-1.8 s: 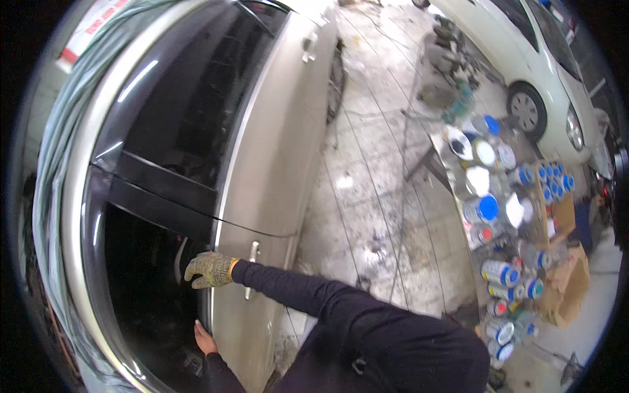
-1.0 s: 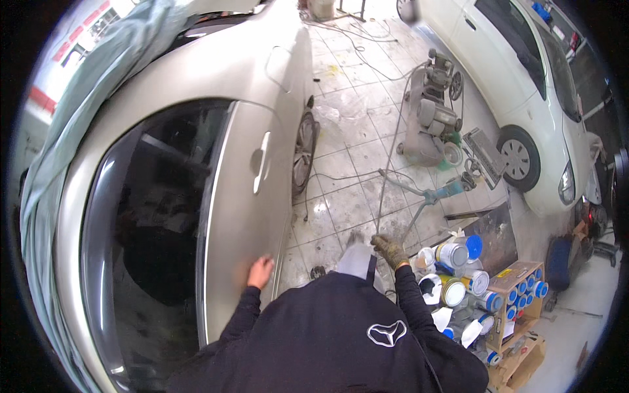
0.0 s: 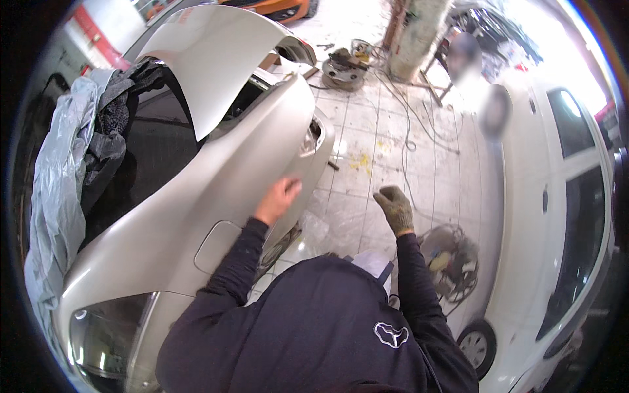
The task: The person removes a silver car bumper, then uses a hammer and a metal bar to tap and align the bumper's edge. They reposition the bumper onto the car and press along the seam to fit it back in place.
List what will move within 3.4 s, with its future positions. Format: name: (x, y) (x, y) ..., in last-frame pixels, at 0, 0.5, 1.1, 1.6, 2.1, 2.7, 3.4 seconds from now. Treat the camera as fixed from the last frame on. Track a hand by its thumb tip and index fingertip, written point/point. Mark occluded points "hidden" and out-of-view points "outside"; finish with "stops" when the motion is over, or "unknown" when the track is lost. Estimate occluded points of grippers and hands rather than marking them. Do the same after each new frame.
silver car trunk lid: (216, 57) (209, 52) (184, 105) (174, 113) (179, 109) (177, 111) (243, 49)
left hand: (296, 188)/(294, 181) (265, 52)/(254, 32) (239, 34)/(225, 25) (233, 28)/(221, 16) (234, 25)/(220, 14) (239, 28)/(222, 17) (270, 33)/(252, 6)
right hand: (374, 195)/(382, 191) (282, 50)/(287, 28) (262, 20)/outside (254, 13)/outside (254, 11)/outside (279, 16)/outside (337, 37)/(331, 41)

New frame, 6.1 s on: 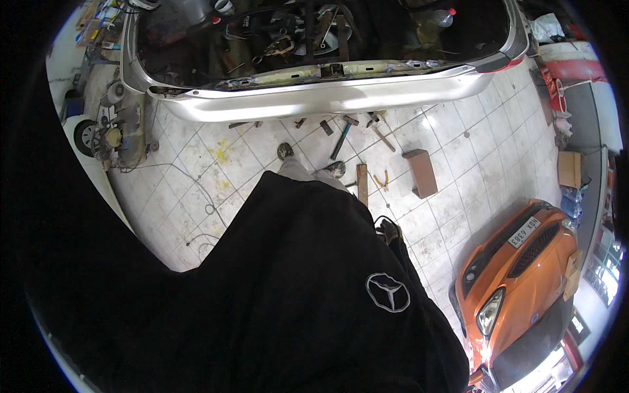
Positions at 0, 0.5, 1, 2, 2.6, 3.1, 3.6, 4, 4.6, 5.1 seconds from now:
right hand: (385, 216)/(381, 222) (406, 180)/(401, 182) (392, 201)/(387, 205) (388, 204)/(383, 207) (393, 203)/(388, 207) (387, 167)/(384, 172) (375, 195)/(371, 198) (378, 198)/(375, 202) (367, 181)/(364, 187) (364, 111)/(364, 117)

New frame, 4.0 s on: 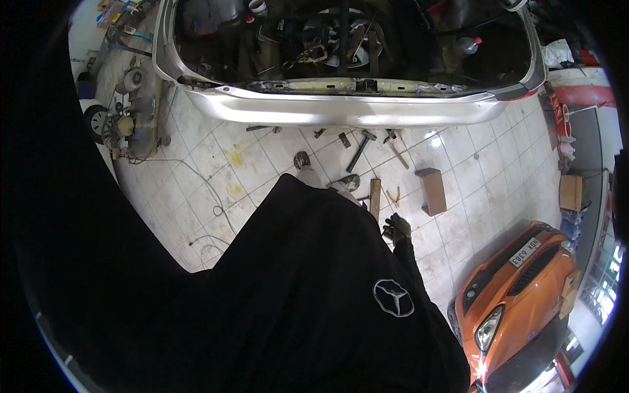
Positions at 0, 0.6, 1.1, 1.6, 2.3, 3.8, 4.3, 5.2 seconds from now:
right hand: (395, 213)/(391, 217) (388, 196)/(383, 202) (392, 129)/(391, 135) (357, 57)/(359, 55) (392, 62)/(392, 57) (393, 119)/(409, 106) (428, 104)/(429, 113) (410, 92)/(421, 101)

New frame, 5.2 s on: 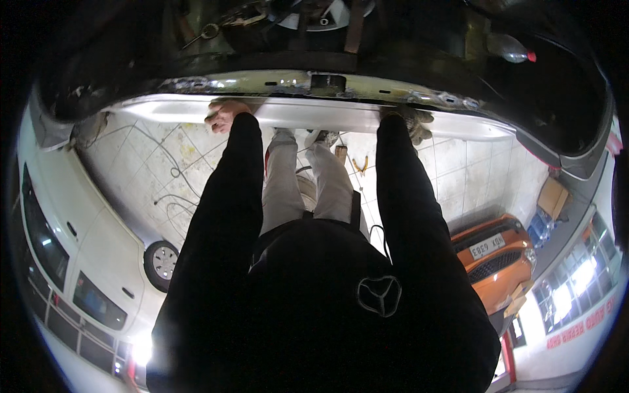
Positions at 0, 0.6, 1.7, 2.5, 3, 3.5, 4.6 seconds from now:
brown wooden bar: (355, 27) (355, 27) hidden (386, 58) (439, 38) (392, 71) (268, 168)
hammer with teal and black handle: (318, 131) (318, 131) (318, 131) (318, 131) (322, 110) (337, 146) (350, 244)
left hand: (213, 103)/(207, 119) (299, 134)/(281, 105) (313, 179)/(308, 171) (350, 194)/(349, 192) (328, 114)/(323, 109) (360, 149)/(353, 151) (377, 234)/(380, 239)
right hand: (404, 87)/(416, 99) (399, 131)/(415, 126) (358, 28)/(373, 15) (392, 70)/(398, 47) (429, 46)/(438, 28) (389, 80)/(395, 57) (271, 173)/(259, 171)

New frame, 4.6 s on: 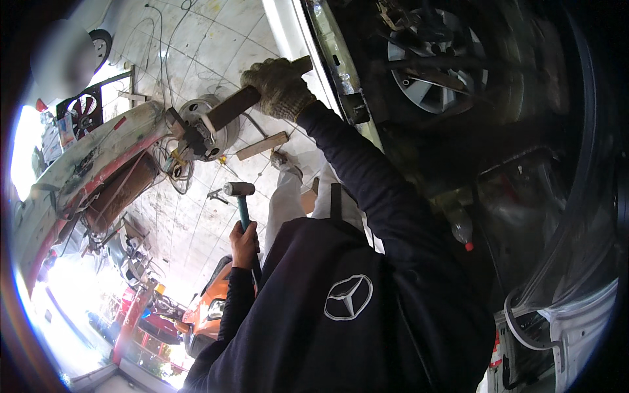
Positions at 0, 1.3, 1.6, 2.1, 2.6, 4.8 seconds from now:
brown wooden bar: (255, 94) (250, 79) (245, 75) (250, 75) (251, 77) (252, 159)
hammer with teal and black handle: (244, 214) (166, 166) (159, 159) (169, 143) (166, 149) (180, 209)
left hand: (254, 222)/(252, 228) (183, 167)/(198, 158) (176, 158)/(196, 152) (190, 142)/(207, 145) (190, 152)/(207, 155) (196, 196)/(215, 200)
right hand: (250, 99)/(246, 87) (248, 84)/(247, 73) (247, 80)/(249, 70) (252, 82)/(252, 70) (253, 84)/(251, 73) (258, 140)/(256, 134)

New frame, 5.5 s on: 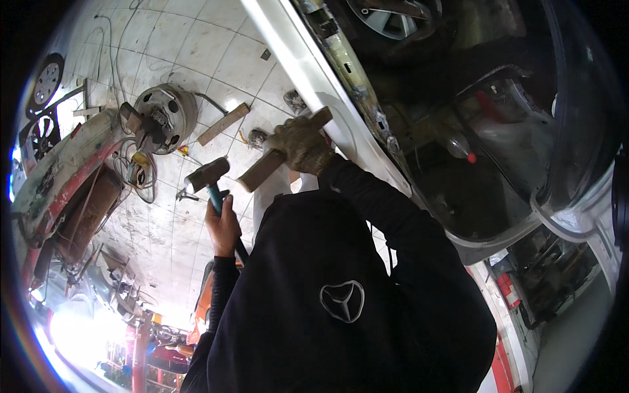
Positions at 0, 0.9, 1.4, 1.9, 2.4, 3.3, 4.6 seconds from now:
brown wooden bar: (283, 151) (296, 125) (300, 128) (300, 130) (298, 130) (299, 133) (298, 146)
hammer with teal and black handle: (216, 199) (250, 196) (265, 206) (256, 217) (254, 223) (253, 230) (245, 232)
left hand: (228, 196)/(228, 195) (263, 184)/(261, 197) (272, 189)/(277, 206) (264, 200)/(266, 216) (262, 205)/(267, 222) (261, 216)/(263, 233) (254, 215)/(255, 230)
right hand: (278, 153)/(275, 147) (293, 129)/(288, 121) (295, 131)/(293, 124) (296, 131)/(291, 125) (294, 132)/(293, 125) (295, 138)/(290, 131) (296, 144)/(287, 138)

